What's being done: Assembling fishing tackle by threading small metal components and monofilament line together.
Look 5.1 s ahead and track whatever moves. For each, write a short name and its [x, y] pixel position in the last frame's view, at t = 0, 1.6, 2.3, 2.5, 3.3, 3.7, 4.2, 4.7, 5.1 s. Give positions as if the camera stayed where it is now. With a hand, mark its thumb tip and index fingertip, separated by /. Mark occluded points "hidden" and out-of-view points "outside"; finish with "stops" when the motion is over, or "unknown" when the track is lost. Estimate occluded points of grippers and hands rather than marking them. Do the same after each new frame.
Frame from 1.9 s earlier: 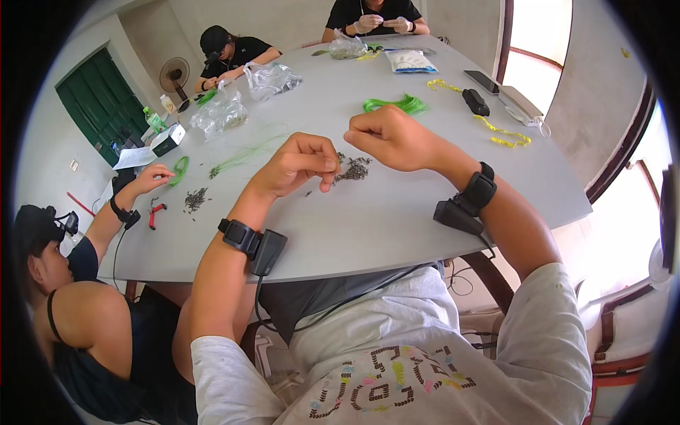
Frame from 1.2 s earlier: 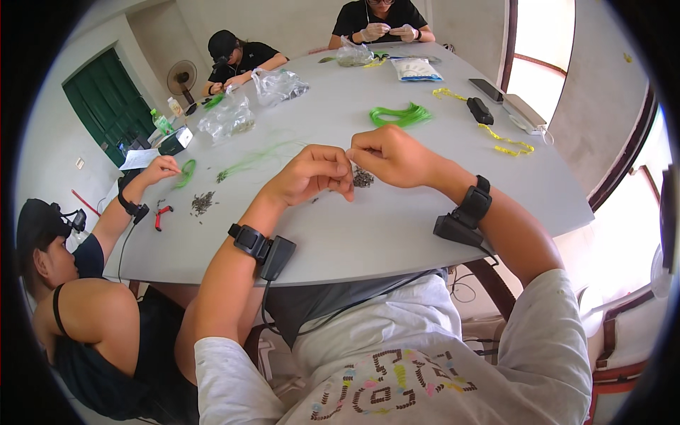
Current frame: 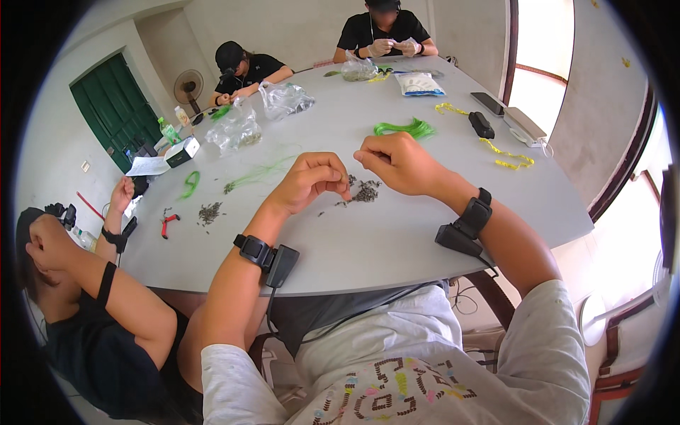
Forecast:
thin green fishing line with swivel: [352, 168] [353, 175] [345, 176] [334, 170] [250, 178] [256, 179] hidden hidden hidden
left hand: [336, 174]/[339, 182] [342, 175]/[345, 190] [336, 175]/[333, 182] [316, 177]/[314, 180] [231, 188]/[231, 189] [237, 191]/[233, 191] [268, 187]/[268, 185] [326, 207]/[320, 200] [325, 221]/[327, 206]
right hand: [363, 158]/[379, 164] [362, 167]/[375, 171] [360, 157]/[360, 163] [363, 153]/[360, 158] [372, 153]/[371, 156] [351, 202]/[343, 208] outside outside [390, 108]/[391, 119]

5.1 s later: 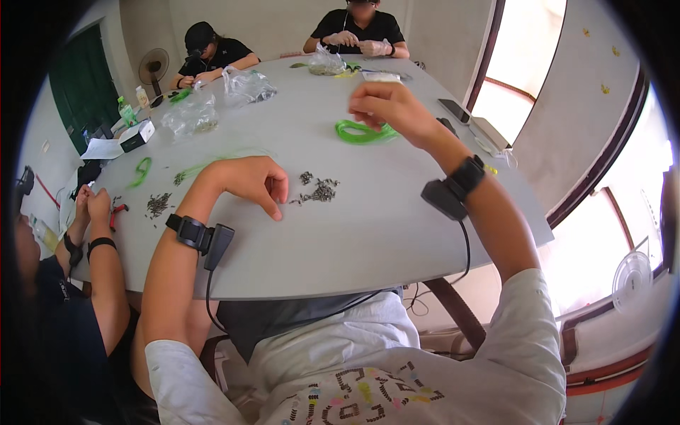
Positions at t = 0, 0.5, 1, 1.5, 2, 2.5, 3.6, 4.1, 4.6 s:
small metal fishing swivel: [270, 210] [270, 208] hidden hidden hidden hidden [299, 160] [302, 165] [304, 167]
thin green fishing line strand: hidden hidden [392, 106] [426, 92] [376, 136] [308, 202] [316, 211] [313, 219] [315, 226]
left hand: [275, 218]/[277, 203] [266, 216]/[270, 204] [268, 212]/[270, 204] [269, 210]/[266, 203] [272, 201]/[270, 197] [271, 198]/[270, 196] [296, 163]/[292, 156] [299, 166]/[294, 159] [300, 169]/[294, 162]
right hand: [355, 103]/[354, 114] [389, 138]/[384, 135] [397, 102]/[398, 99] [444, 73]/[442, 72] [439, 63]/[434, 58] [315, 177]/[308, 169] [325, 163]/[327, 162] [323, 165]/[326, 164] [321, 169]/[323, 167]

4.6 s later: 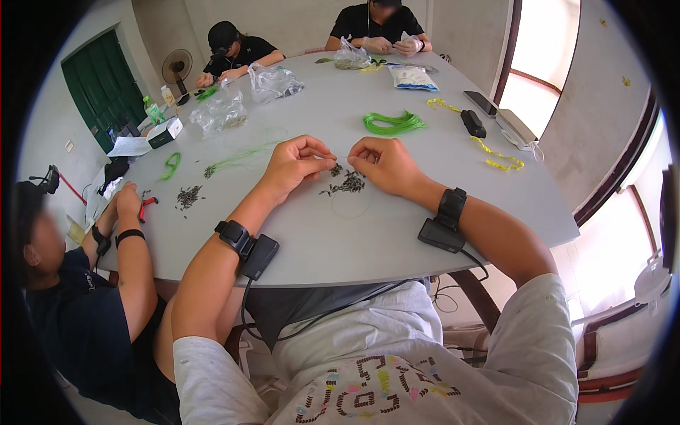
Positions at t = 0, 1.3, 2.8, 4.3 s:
thin green fishing line strand: [346, 217] [333, 206] [332, 194] [341, 153]
left hand: [333, 162]/[326, 154] [336, 164]/[338, 164] [329, 162]/[337, 167] [326, 155]/[330, 163]
right hand: [353, 161]/[355, 160] [347, 174]/[342, 170] [344, 157]/[338, 158] [357, 143]/[356, 146]

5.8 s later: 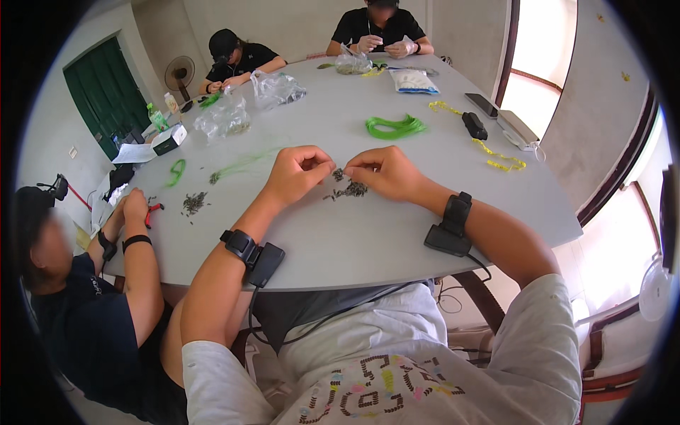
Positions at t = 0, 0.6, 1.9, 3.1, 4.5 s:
left hand: [330, 166]/[331, 169] [332, 168]/[334, 173] [334, 163]/[323, 180] [322, 145]/[345, 177] [331, 147]/[346, 181]

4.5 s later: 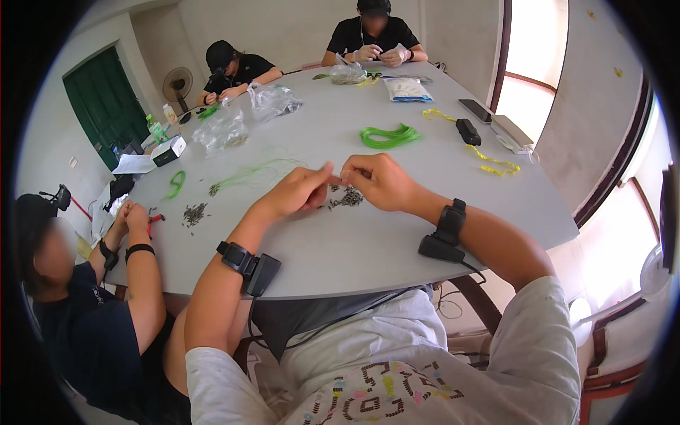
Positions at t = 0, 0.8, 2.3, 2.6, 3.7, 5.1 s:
thin green fishing line strand: hidden hidden [348, 166] [351, 166] [342, 171] [338, 177]
left hand: [327, 158]/[343, 190] [307, 141]/[344, 169] [339, 165]/[346, 178] [340, 173]/[348, 174] [336, 170]/[339, 159] [329, 167]/[332, 170]
right hand: [349, 175]/[352, 181] [350, 176]/[353, 181] [353, 168]/[355, 172] [358, 159]/[360, 163] [347, 180]/[348, 182] [346, 180]/[353, 179]

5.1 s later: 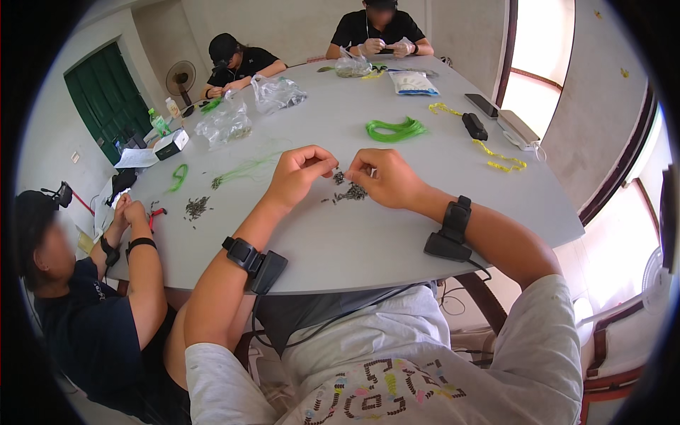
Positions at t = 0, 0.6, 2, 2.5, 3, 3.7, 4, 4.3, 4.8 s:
thin green fishing line strand: [342, 170] [346, 180] [345, 168] hidden hidden hidden [355, 163] [353, 166] hidden
left hand: [332, 160]/[335, 163] [338, 171]/[343, 171] [340, 167]/[340, 169] [341, 170]/[340, 171] [343, 170]/[342, 171] [343, 183]/[352, 167] [343, 184]/[354, 172] [343, 181]/[355, 174] [341, 165]/[344, 172]
right hand: [350, 173]/[357, 173] [348, 186]/[354, 186] [351, 171]/[352, 167] [352, 167]/[351, 163] [354, 177]/[351, 173] [352, 164]/[353, 165] [358, 159]/[360, 162] [356, 161]/[357, 163] [352, 169]/[361, 174]

